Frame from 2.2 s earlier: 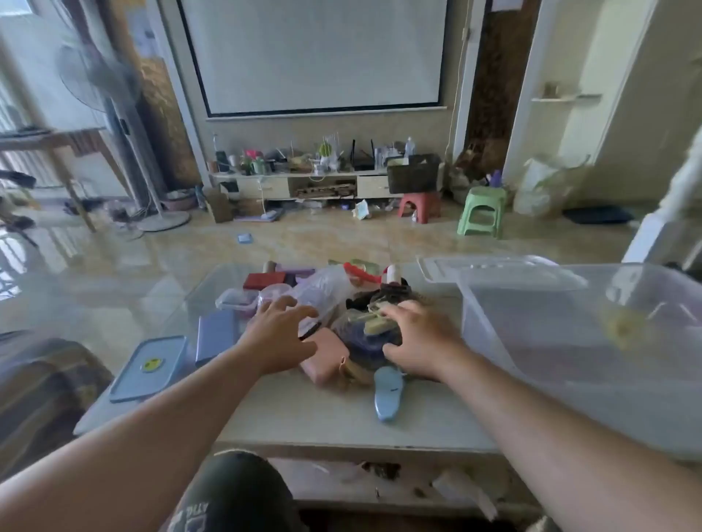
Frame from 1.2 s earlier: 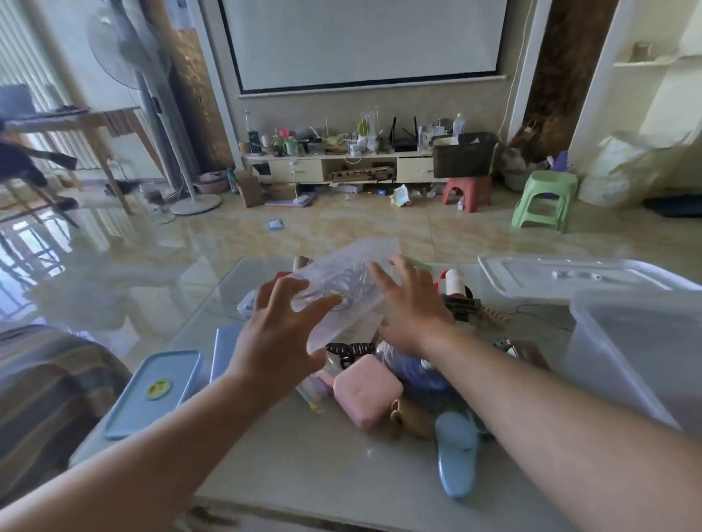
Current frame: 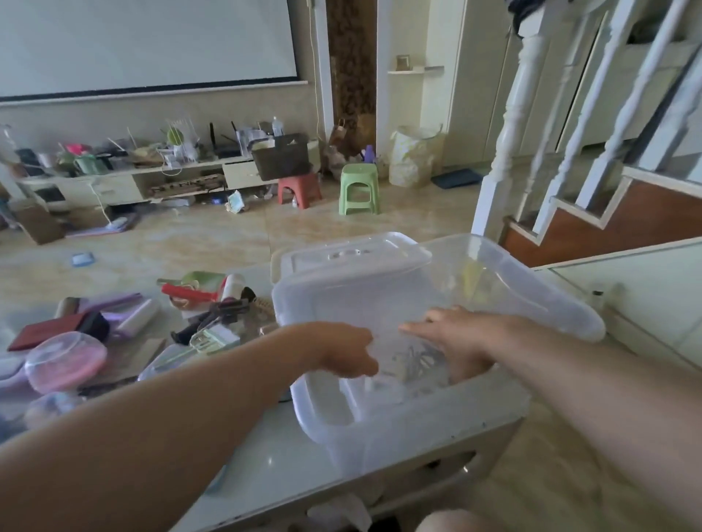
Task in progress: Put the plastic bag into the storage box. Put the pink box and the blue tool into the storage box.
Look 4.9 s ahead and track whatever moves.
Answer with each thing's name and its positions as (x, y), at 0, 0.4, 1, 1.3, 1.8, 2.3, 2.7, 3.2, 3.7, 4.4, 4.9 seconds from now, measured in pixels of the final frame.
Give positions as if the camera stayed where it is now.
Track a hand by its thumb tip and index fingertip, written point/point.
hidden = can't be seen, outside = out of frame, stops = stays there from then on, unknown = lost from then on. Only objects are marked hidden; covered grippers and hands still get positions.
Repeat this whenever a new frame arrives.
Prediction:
clear plastic box with charger: (411, 371) (393, 395) (384, 394) stops
pink square box: (117, 421) (117, 421) (117, 421) (117, 421) (128, 418) (119, 411) (119, 419) (109, 414) (64, 402) (351, 327) (340, 373)
blue oval tool: (211, 453) (211, 453) (211, 453) (211, 453) (211, 453) (211, 453) (209, 451) (199, 440) (151, 367) (397, 344) (376, 357)
left hand: (376, 365)/(372, 338) (344, 424)/(351, 379) (352, 334)/(364, 321) (143, 368)/(161, 351) (139, 438)/(125, 382) (126, 443)/(117, 376) (132, 448)/(119, 380) (113, 452)/(113, 377) (78, 438)/(81, 356) (351, 356)/(369, 280) (344, 378)/(358, 348)
right hand: (442, 387)/(397, 320) (429, 403)/(386, 360) (366, 339)/(359, 303) (195, 342)/(181, 310) (219, 432)/(208, 403) (200, 428)/(229, 379) (209, 416)/(220, 396) (184, 476)/(213, 420) (130, 416)/(184, 313) (427, 354)/(412, 334) (402, 358)/(392, 346)

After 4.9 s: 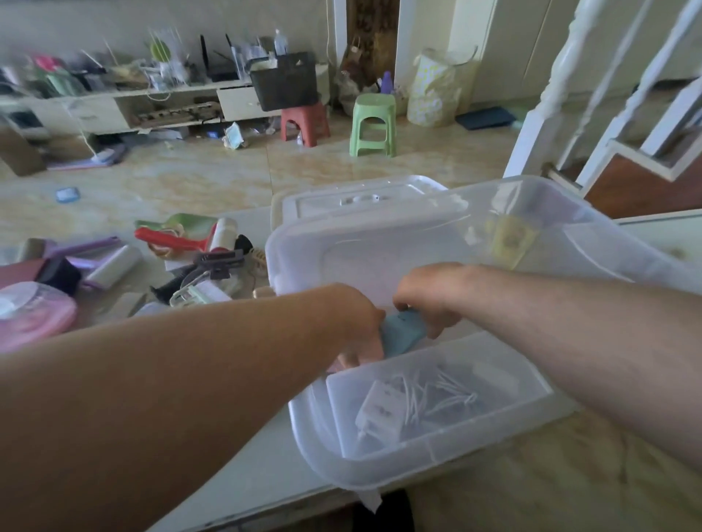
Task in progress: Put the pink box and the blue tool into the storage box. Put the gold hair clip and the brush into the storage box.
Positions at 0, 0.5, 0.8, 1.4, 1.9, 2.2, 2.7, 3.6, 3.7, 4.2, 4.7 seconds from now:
blue oval tool: (401, 331) (409, 345) stops
gold hair clip: (139, 428) (139, 428) (139, 428) (139, 428) (122, 412) (112, 400) (32, 430) (354, 325) (349, 334) (348, 358) (348, 358)
green and white brush: (200, 294) (200, 294) (200, 294) (200, 294) (180, 306) (186, 313) (133, 250) (371, 256) (368, 265) (345, 276) (342, 280)
left hand: (362, 358)/(378, 318) (331, 375)/(335, 362) (365, 309)/(363, 316) (112, 422)/(130, 376) (109, 427)/(119, 381) (103, 390)/(99, 386) (53, 375)/(36, 389) (353, 309)/(354, 309) (341, 311)/(355, 317) (348, 341)/(370, 321) (192, 315)/(214, 297)
right hand: (434, 334)/(420, 317) (433, 334)/(408, 325) (403, 308)/(395, 302) (122, 379)/(141, 327) (171, 347)/(159, 303) (178, 340)/(151, 324) (81, 270)/(77, 260) (381, 272)/(384, 278) (376, 277)/(377, 288) (376, 313)/(367, 321) (291, 238)/(278, 209)

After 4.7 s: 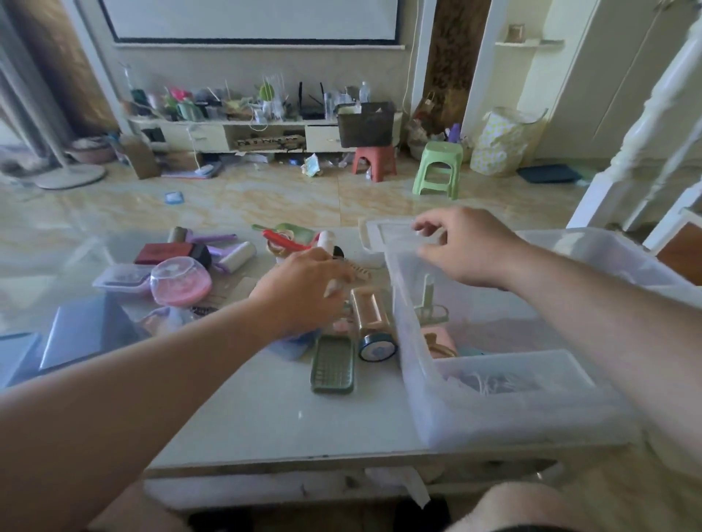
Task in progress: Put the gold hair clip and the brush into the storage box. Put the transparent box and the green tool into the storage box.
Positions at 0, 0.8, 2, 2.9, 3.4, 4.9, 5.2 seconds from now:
long black hair claw: hidden (215, 318) (271, 250) (436, 336) (435, 329) stops
yellow-bristled scrub brush: hidden (302, 309) (317, 236) (480, 313) (464, 320) stops
transparent box with gray lid: (294, 344) (294, 344) (294, 344) (294, 344) (294, 344) (250, 297) (312, 211)
left hand: (342, 289)/(354, 280) (253, 350)/(273, 298) (288, 255)/(289, 241) (424, 321)/(425, 327) (443, 309)/(440, 313) (227, 329)/(220, 277) (297, 255)/(267, 192)
right hand: (423, 246)/(412, 226) (320, 313)/(299, 289) (339, 238)/(320, 224) (500, 325)/(490, 307) (470, 323)/(472, 316) (258, 334)/(271, 268) (335, 228)/(348, 165)

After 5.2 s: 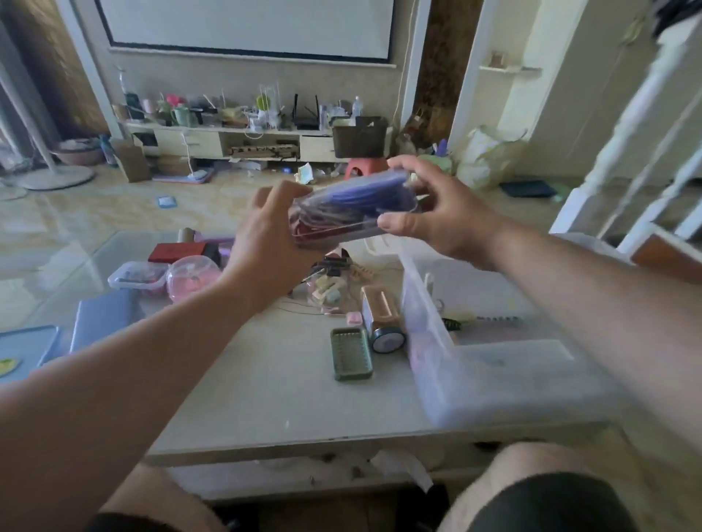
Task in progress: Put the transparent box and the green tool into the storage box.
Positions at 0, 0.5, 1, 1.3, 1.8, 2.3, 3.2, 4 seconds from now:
transparent box with gray lid: (353, 208) (541, 277) (503, 316) (502, 330) (497, 328) stops
green perforated soap dish: (351, 352) (351, 352) (351, 352) (351, 352) (351, 352) (351, 352) (311, 315) (521, 288)
amber jar with round lid: (383, 318) (383, 318) (383, 318) (383, 318) (383, 318) (368, 299) (336, 259) (561, 291)
left hand: (335, 247)/(310, 192) (523, 275)/(497, 255) (467, 300)/(468, 300) (484, 340)/(470, 313) (465, 252)/(475, 247) (327, 368)/(339, 336) (309, 342)/(303, 301) (511, 306)/(527, 268)
right hand: (376, 222)/(385, 170) (570, 291)/(553, 250) (515, 289)/(507, 295) (502, 311)/(494, 314) (474, 273)/(459, 259) (345, 326)/(346, 288) (332, 282)/(355, 231) (578, 317)/(572, 286)

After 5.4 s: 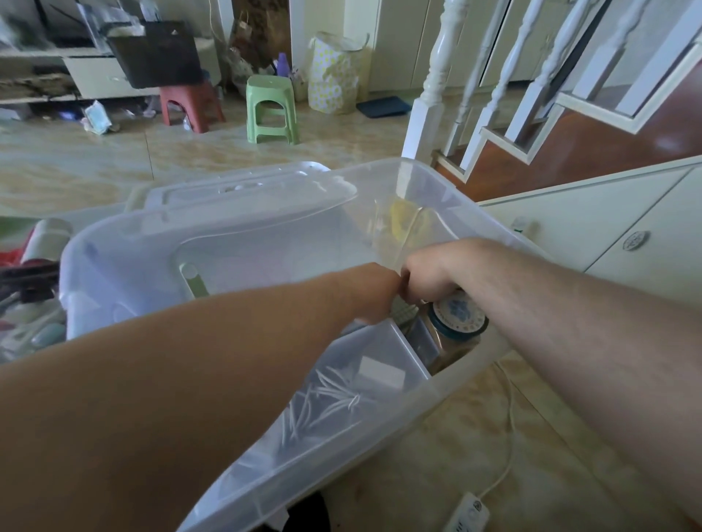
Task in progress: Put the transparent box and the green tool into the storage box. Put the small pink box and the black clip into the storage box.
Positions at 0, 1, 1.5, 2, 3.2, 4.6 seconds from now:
clear plastic pouch with pink items: hidden hidden outside outside outside (393, 296)
left hand: (382, 302)/(396, 295) outside outside outside outside (361, 274)/(389, 261)
right hand: (412, 297)/(417, 296) outside (36, 398)/(57, 369) outside outside (415, 248)/(403, 252)

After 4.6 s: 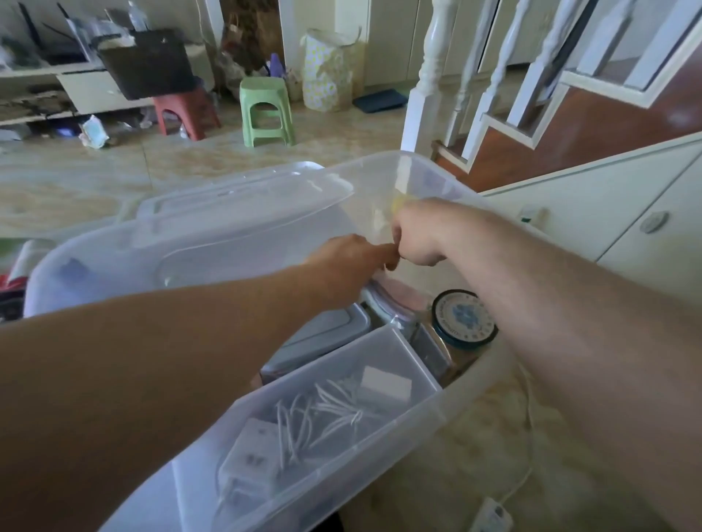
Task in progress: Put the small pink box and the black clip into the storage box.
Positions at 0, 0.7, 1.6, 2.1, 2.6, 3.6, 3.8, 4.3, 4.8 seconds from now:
flat beige-pink box: outside outside outside outside outside (284, 280) (290, 276) (281, 300) (272, 290)
dark square hair clip: outside outside outside outside outside (358, 273) (350, 268) (332, 276) (332, 276)
left hand: (360, 278)/(389, 262) (377, 320)/(370, 304) outside outside outside (263, 325)/(286, 253) (264, 309)/(280, 262) (240, 315)/(262, 299) (214, 294)/(228, 302)
right hand: (416, 247)/(403, 252) (410, 312)/(399, 293) outside outside outside (367, 299)/(357, 273) (355, 288)/(357, 263) (347, 275)/(340, 270) (344, 272)/(337, 270)

